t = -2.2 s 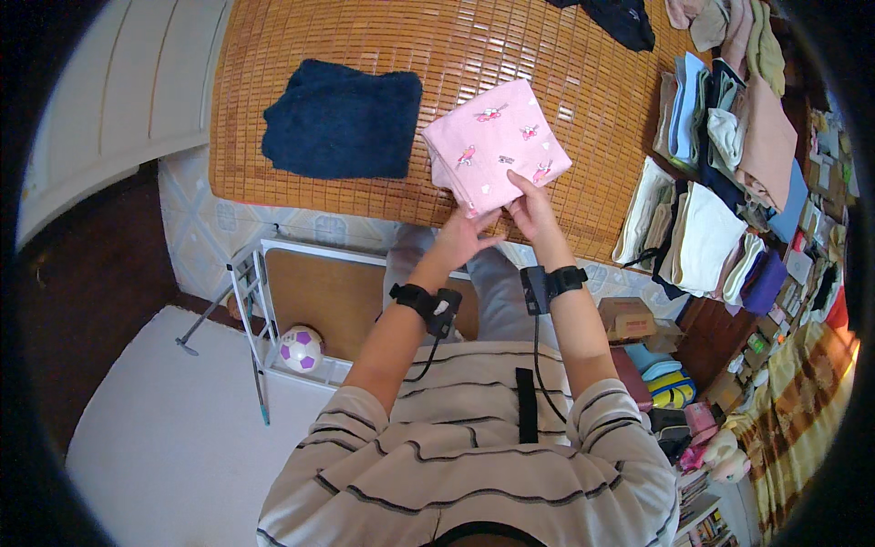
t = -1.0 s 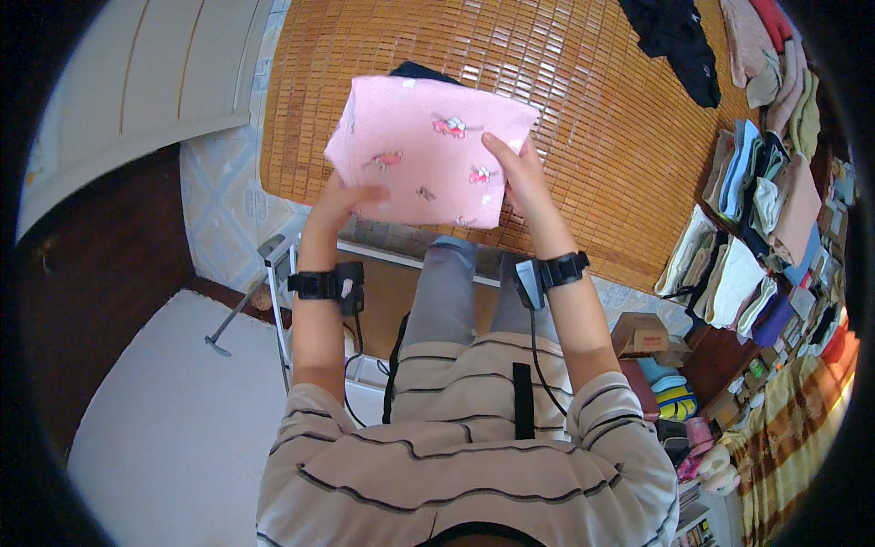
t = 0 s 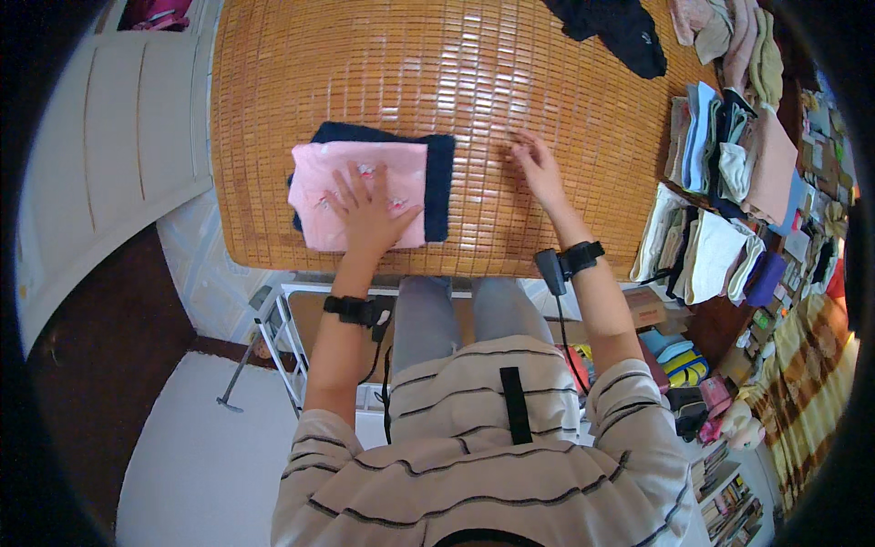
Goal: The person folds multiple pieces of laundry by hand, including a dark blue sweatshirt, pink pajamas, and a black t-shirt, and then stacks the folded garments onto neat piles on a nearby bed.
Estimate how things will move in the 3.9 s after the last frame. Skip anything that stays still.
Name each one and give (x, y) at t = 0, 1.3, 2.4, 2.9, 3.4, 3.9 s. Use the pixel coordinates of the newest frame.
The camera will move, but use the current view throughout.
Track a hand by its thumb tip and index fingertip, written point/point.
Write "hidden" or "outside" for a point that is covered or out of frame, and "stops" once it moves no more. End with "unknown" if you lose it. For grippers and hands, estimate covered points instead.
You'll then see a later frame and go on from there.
pink patterned pajamas: (361, 196) (372, 219) stops
black t-shirt: (612, 25) (612, 25) (562, 136) (589, 91) (602, 83) (671, 115)
left hand: (418, 208)/(381, 162) (434, 292)/(435, 282) unknown
right hand: (515, 149)/(515, 136) (650, 65)/(645, 51) unknown

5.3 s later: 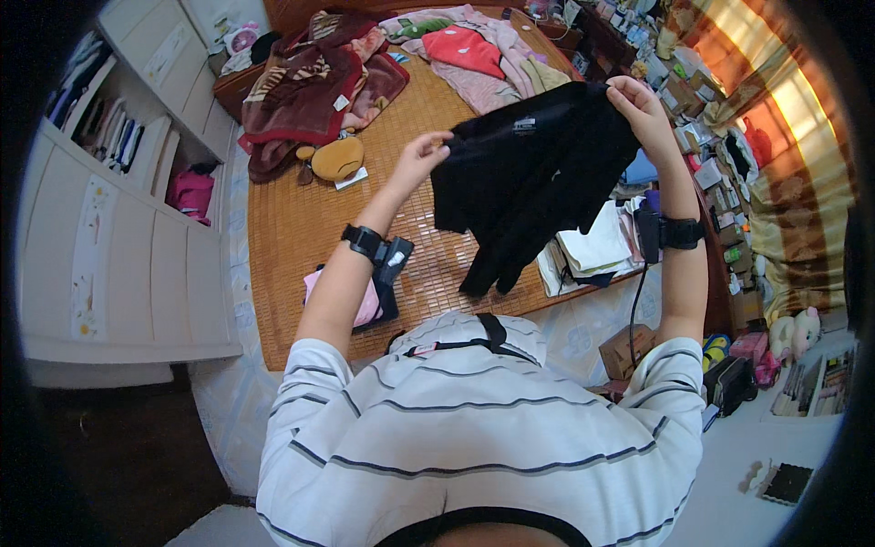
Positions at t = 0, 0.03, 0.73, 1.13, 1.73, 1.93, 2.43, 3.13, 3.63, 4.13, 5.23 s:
black t-shirt: (526, 178) (527, 177) (524, 165) (525, 198) (482, 205) (476, 222) (480, 313) (443, 263) (431, 253) stops
left hand: (452, 153)/(455, 138) (447, 148)/(449, 131) (445, 143)/(447, 112) (436, 162)/(428, 151) (401, 117)/(391, 109) (390, 170)/(384, 158) (402, 332)/(399, 308) (371, 228)/(364, 223) (370, 205)/(359, 202) (373, 210)/(362, 216) (356, 257)/(348, 251)
right hand: (609, 91)/(604, 93) (611, 92)/(605, 95) (659, 112)/(654, 105) (662, 132)/(657, 125) (614, 147)/(614, 146) (587, 212)/(597, 200) (607, 332)/(598, 313) (517, 192)/(517, 189) (483, 178)/(491, 182) (475, 196)/(490, 200) (509, 231)/(514, 226)

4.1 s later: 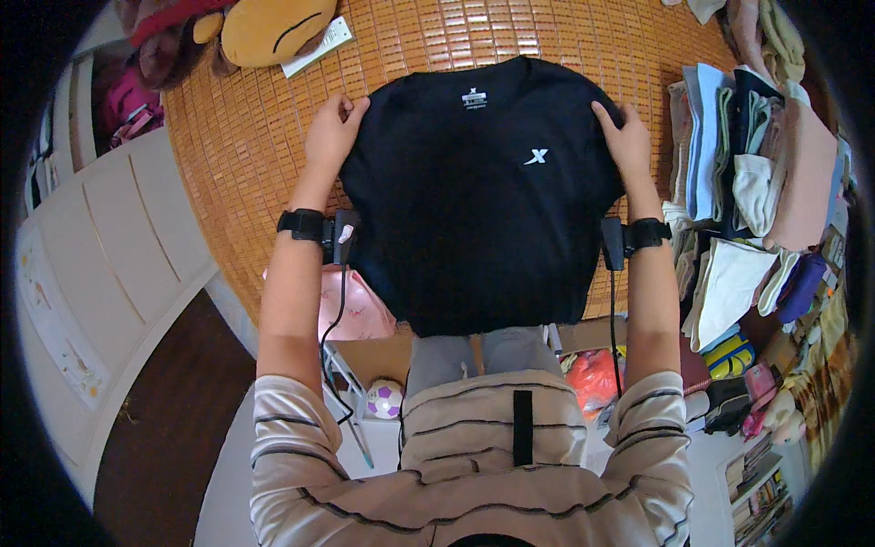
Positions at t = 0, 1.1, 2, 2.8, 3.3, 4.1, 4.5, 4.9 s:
black t-shirt: (481, 198) (489, 202) (488, 205) (489, 210) (493, 199) (494, 217) (509, 229) (512, 242)
left hand: (367, 106)/(346, 114) (342, 206)/(327, 187) (348, 197)/(348, 192) (457, 276)/(460, 260) (426, 327)/(415, 337) (415, 336)/(411, 346) (450, 371)/(445, 352) (431, 361)/(434, 350)
right hand: (595, 105)/(616, 114) (633, 196)/(640, 179) (646, 190)/(654, 186) (567, 225)/(576, 197) (575, 308)/(588, 310) (567, 338)/(566, 329) (588, 356)/(588, 342) (609, 347)/(607, 338)

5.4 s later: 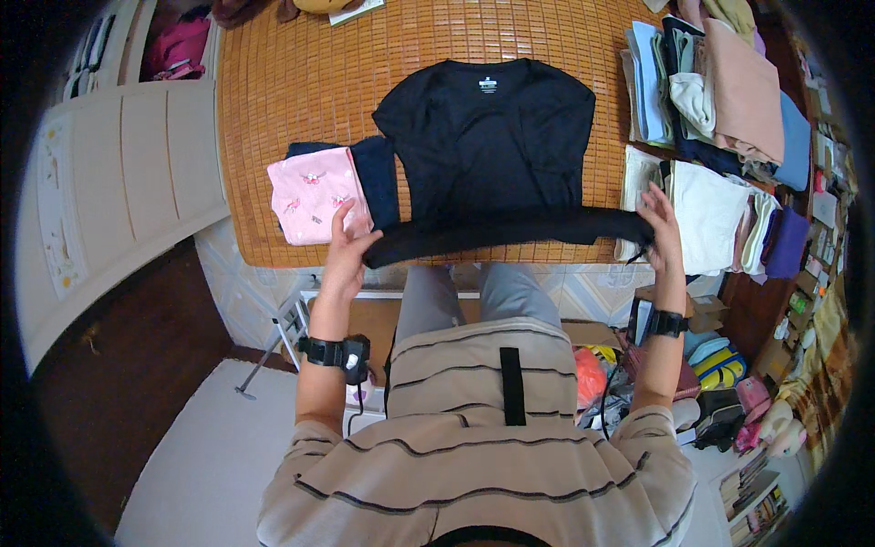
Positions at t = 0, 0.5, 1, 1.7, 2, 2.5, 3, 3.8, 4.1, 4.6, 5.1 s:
black t-shirt: (492, 167) (491, 127) (491, 129) (495, 128) (496, 129) (488, 125) (488, 120) (489, 135) (493, 153) (509, 163) (513, 174)
left hand: (377, 233)/(354, 206) (339, 67)/(319, 63) (400, 115)/(382, 105) (406, 80)/(386, 74) (402, 79)/(384, 76) (381, 122)/(389, 115) (357, 84)/(349, 87) (455, 220)/(445, 170) (470, 258)/(470, 218) (496, 261)/(494, 238) (455, 143)/(450, 117)
right hand: (641, 206)/(647, 185) (612, 79)/(616, 71) (577, 135)/(591, 121) (599, 91)/(603, 94) (594, 83)/(593, 87) (618, 108)/(611, 100) (611, 73)/(615, 68) (535, 195)/(559, 160) (557, 201)/(566, 157) (580, 196)/(569, 156) (550, 225)/(566, 230)

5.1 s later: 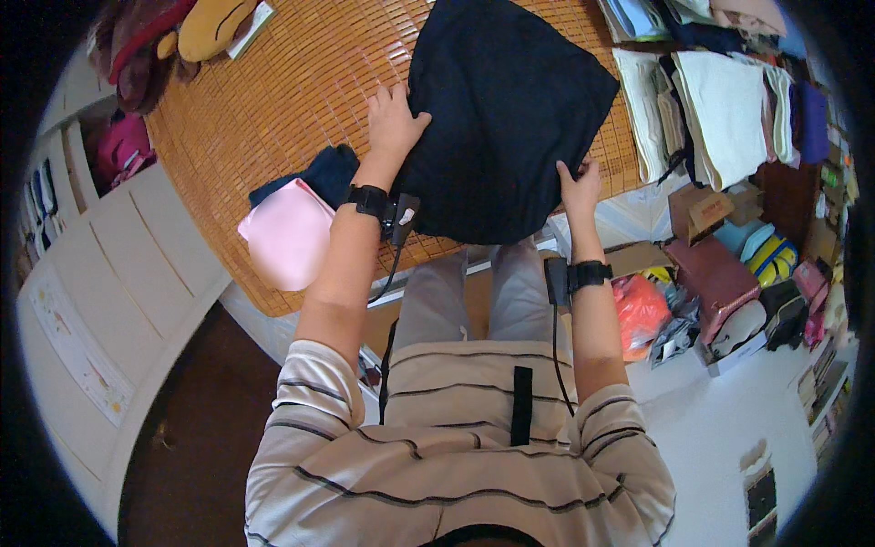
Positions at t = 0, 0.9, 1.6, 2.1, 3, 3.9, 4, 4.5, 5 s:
black t-shirt: (498, 123) (516, 115) (502, 132) (503, 140) (500, 139) (498, 153) (501, 152) (490, 171) (305, 258)
left hand: (419, 114)/(401, 89) (451, 78)/(450, 90) (426, 184)/(421, 186) (434, 138)/(425, 142) (423, 132)/(398, 109) (430, 156)/(416, 134) (437, 156)/(424, 135) (419, 179)/(405, 154) (245, 301)/(227, 275)
right hand: (559, 165)/(579, 164) (593, 133)/(577, 128) (579, 199)/(578, 197) (587, 133)/(589, 140) (575, 121)/(598, 113) (572, 143)/(579, 135) (572, 142)/(579, 136) (564, 153)/(567, 140) (377, 208)/(374, 177)

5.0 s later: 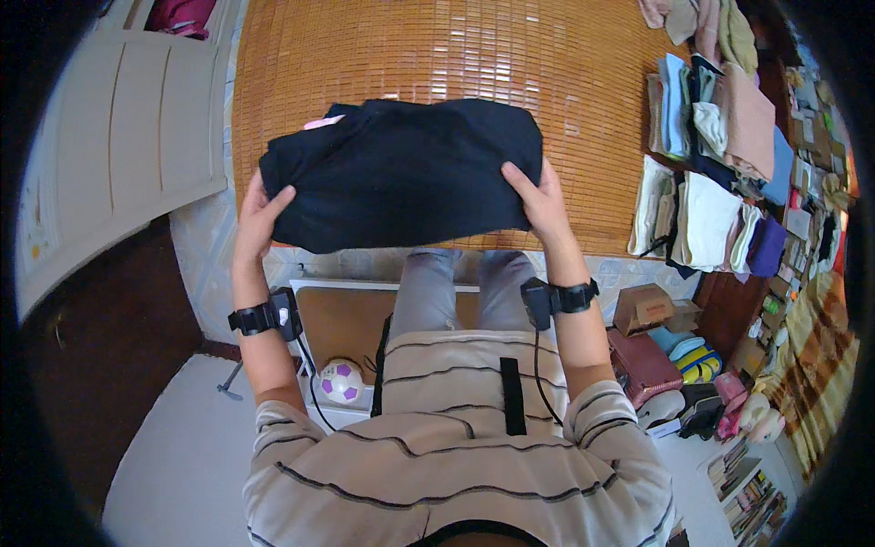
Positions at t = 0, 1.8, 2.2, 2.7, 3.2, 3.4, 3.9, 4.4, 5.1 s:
black t-shirt: (403, 175) (382, 160) (319, 182) (606, 229) (699, 230) (687, 225) (692, 221) (704, 222) (695, 216)
left hand: (291, 189)/(283, 155) (300, 168)/(298, 158) (275, 177)/(274, 175) (498, 198)/(490, 174) (677, 208)/(670, 190) (672, 202)/(663, 191) (675, 179)/(665, 162) (700, 255)/(712, 228) (691, 260)/(701, 234)
right hand: (505, 166)/(504, 147) (457, 134)/(453, 124) (363, 176)/(358, 149) (693, 238)/(683, 206) (737, 227)/(729, 217) (724, 222)/(716, 214) (733, 211)/(723, 206) (721, 216)/(736, 199) (699, 216)/(716, 180)

